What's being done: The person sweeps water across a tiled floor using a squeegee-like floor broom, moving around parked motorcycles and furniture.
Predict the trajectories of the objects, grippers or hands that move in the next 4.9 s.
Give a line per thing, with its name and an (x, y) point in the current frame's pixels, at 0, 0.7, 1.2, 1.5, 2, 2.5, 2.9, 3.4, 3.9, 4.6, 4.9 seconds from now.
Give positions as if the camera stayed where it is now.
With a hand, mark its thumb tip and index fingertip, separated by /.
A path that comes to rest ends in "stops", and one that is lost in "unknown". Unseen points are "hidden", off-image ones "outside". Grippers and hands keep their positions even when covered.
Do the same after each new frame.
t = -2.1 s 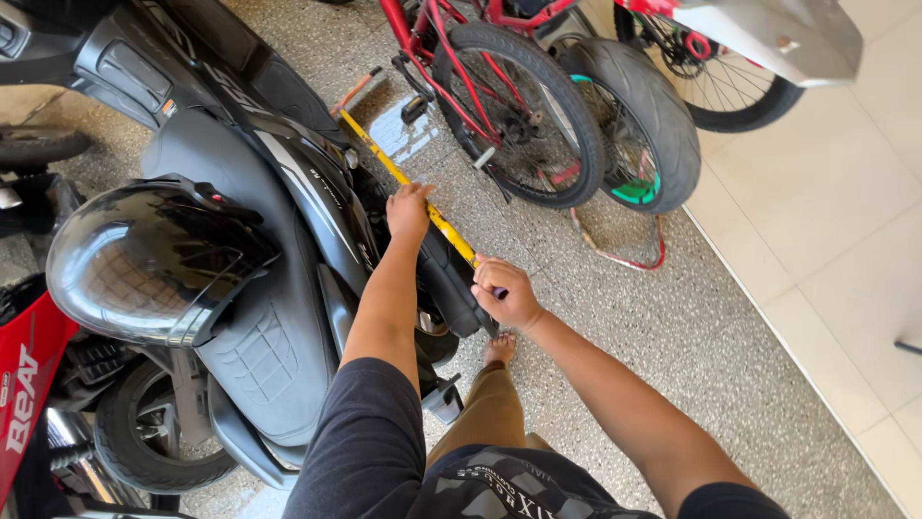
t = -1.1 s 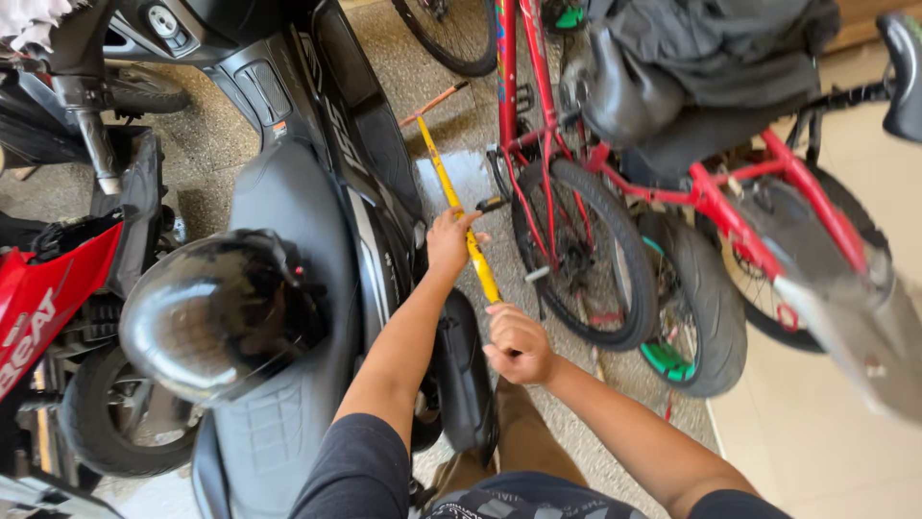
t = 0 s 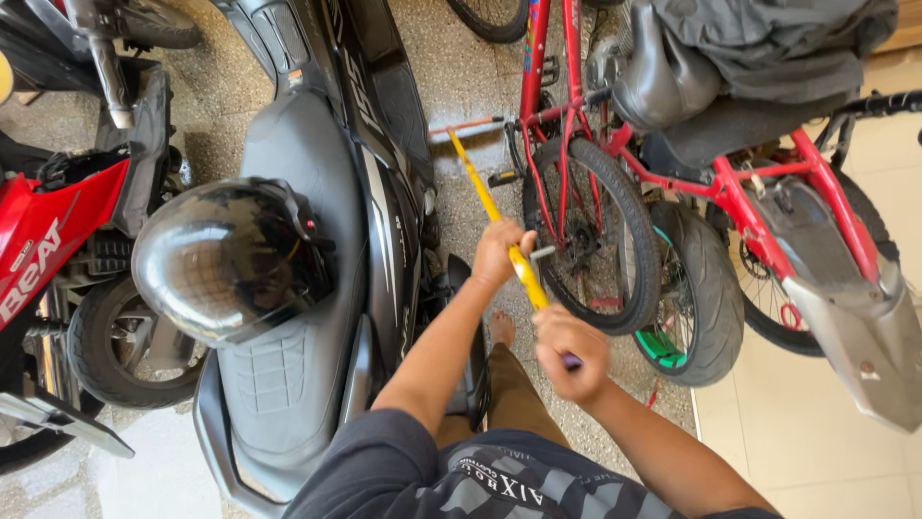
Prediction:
yellow-handled floor squeegee: (491, 209) (555, 396) (586, 518) (571, 515) (563, 488) outside outside outside outside outside outside
left hand: (535, 233)/(519, 246) (588, 416)/(604, 389) outside (613, 496)/(642, 503) (590, 500)/(604, 509) outside outside outside outside outside outside
right hand: (544, 342)/(553, 353) outside outside outside outside outside outside outside outside outside outside

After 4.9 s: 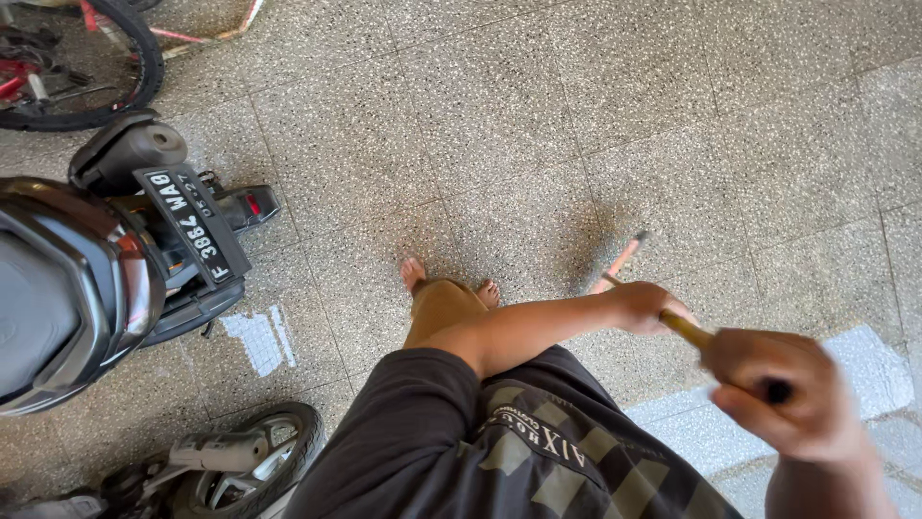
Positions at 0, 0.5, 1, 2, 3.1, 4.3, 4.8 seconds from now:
yellow-handled floor squeegee: (671, 319) (348, 220) (513, 329) (337, 353) (315, 486) outside outside
left hand: (670, 331)/(695, 326) (400, 244)/(399, 219) (569, 358)/(590, 358) (388, 353)/(398, 339) (392, 446)/(397, 422) (199, 491)/(180, 480) (222, 471)/(218, 462)
right hand: (712, 390)/(751, 398) (448, 314)/(462, 316) (658, 511)/outside (437, 474)/(452, 483) outside outside outside

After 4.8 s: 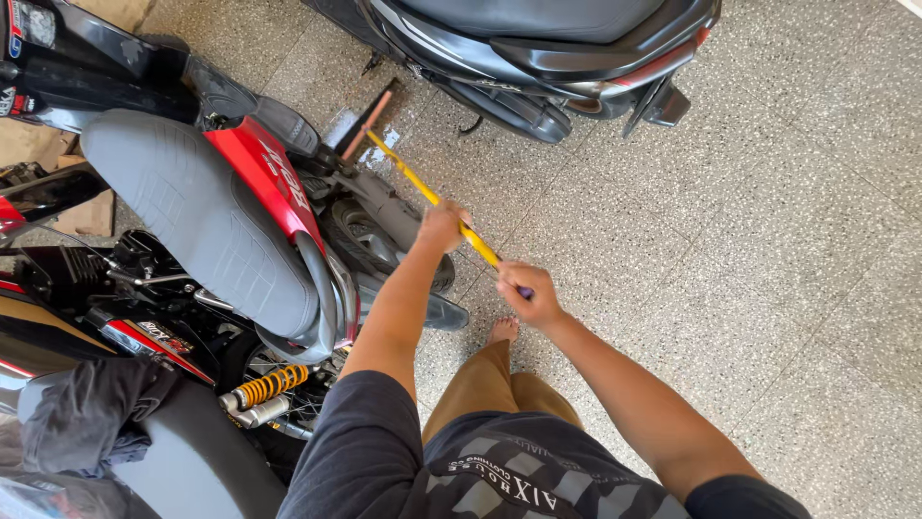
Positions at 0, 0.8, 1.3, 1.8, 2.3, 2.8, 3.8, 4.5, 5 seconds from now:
yellow-handled floor squeegee: (428, 195) (635, 409) outside (542, 386) outside (565, 503) outside outside outside
left hand: (460, 234)/(466, 224) (674, 453)/(696, 451) outside (532, 412)/(554, 417) outside (539, 515)/outside outside outside outside
right hand: (500, 283)/(508, 292) outside outside outside outside outside outside outside outside

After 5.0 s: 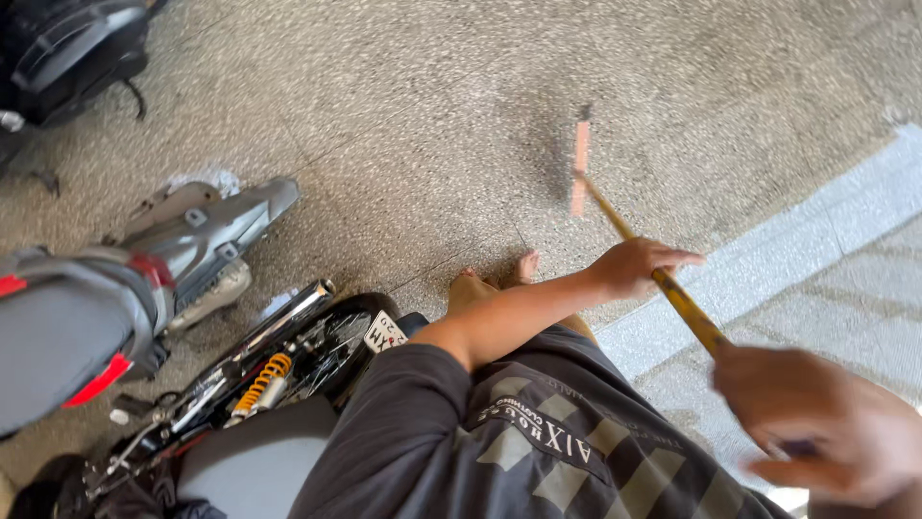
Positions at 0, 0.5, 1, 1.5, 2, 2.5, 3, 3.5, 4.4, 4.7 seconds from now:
yellow-handled floor squeegee: (627, 234) (504, 261) (812, 265) (900, 206) (554, 99) (820, 95) outside outside outside outside
left hand: (674, 276)/(703, 263) (534, 284)/(550, 272) (829, 298)/(853, 296) (860, 252)/(912, 233) (560, 151)/(574, 136) (844, 159)/(877, 152) (762, 51)/outside (706, 16)/(710, 16) outside outside
right hand: (752, 475)/(808, 446) (662, 341)/(694, 349) outside outside (722, 159)/(742, 166) outside outside outside outside outside

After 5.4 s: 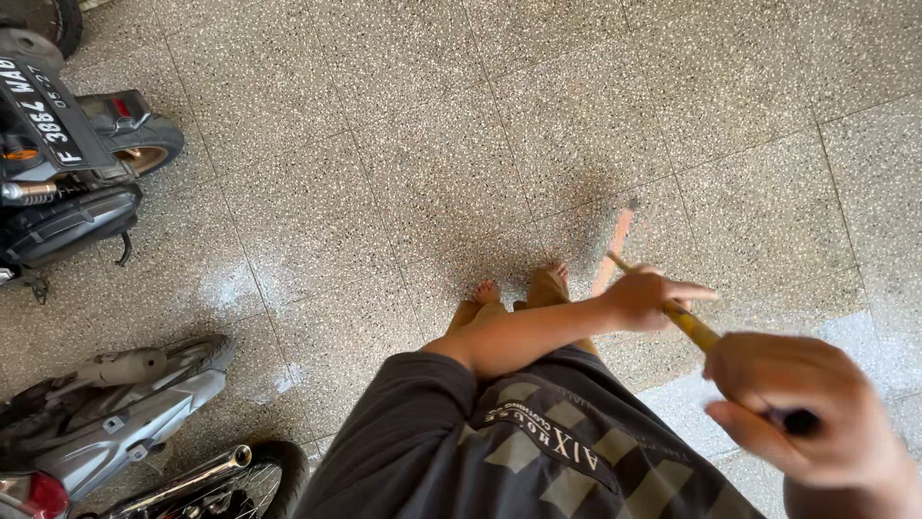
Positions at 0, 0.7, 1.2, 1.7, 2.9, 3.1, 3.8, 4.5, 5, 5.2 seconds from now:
yellow-handled floor squeegee: (674, 311) (520, 143) (764, 175) (477, 5) outside outside outside outside outside outside
left hand: (669, 317)/(711, 296) (555, 186)/(560, 169) (763, 235)/(765, 232) (522, 67)/(523, 57) outside outside (798, 47)/(830, 44) outside outside outside
right hand: (700, 398)/(756, 420) (642, 198)/(636, 201) (788, 204)/(828, 210) (613, 57)/(656, 60) outside outside outside outside outside outside

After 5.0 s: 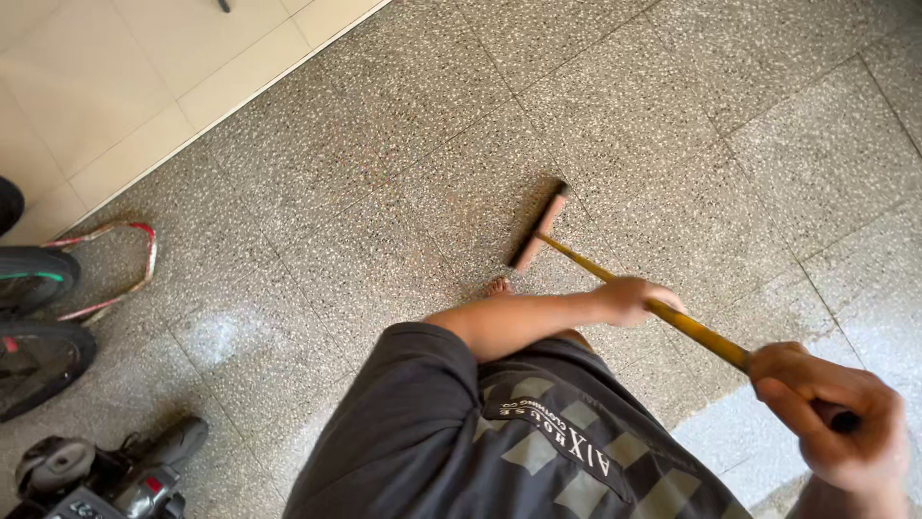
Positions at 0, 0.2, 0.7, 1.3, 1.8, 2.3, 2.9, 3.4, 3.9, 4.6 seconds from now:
yellow-handled floor squeegee: (602, 274) (675, 314) (511, 152) (719, 183) (866, 145) outside (812, 72) outside outside outside
left hand: (652, 309)/(680, 310) (687, 338)/(706, 321) (569, 173)/(571, 168) (721, 243)/(748, 246) (802, 208)/(831, 198) (537, 52)/(563, 30) (744, 183)/(745, 197) (853, 70)/(847, 76) (790, 121)/(814, 122) outside
right hand: (776, 392)/(780, 409) (659, 350)/(689, 360) (656, 265)/(700, 278) outside outside outside/(685, 9) (894, 11)/outside outside outside outside

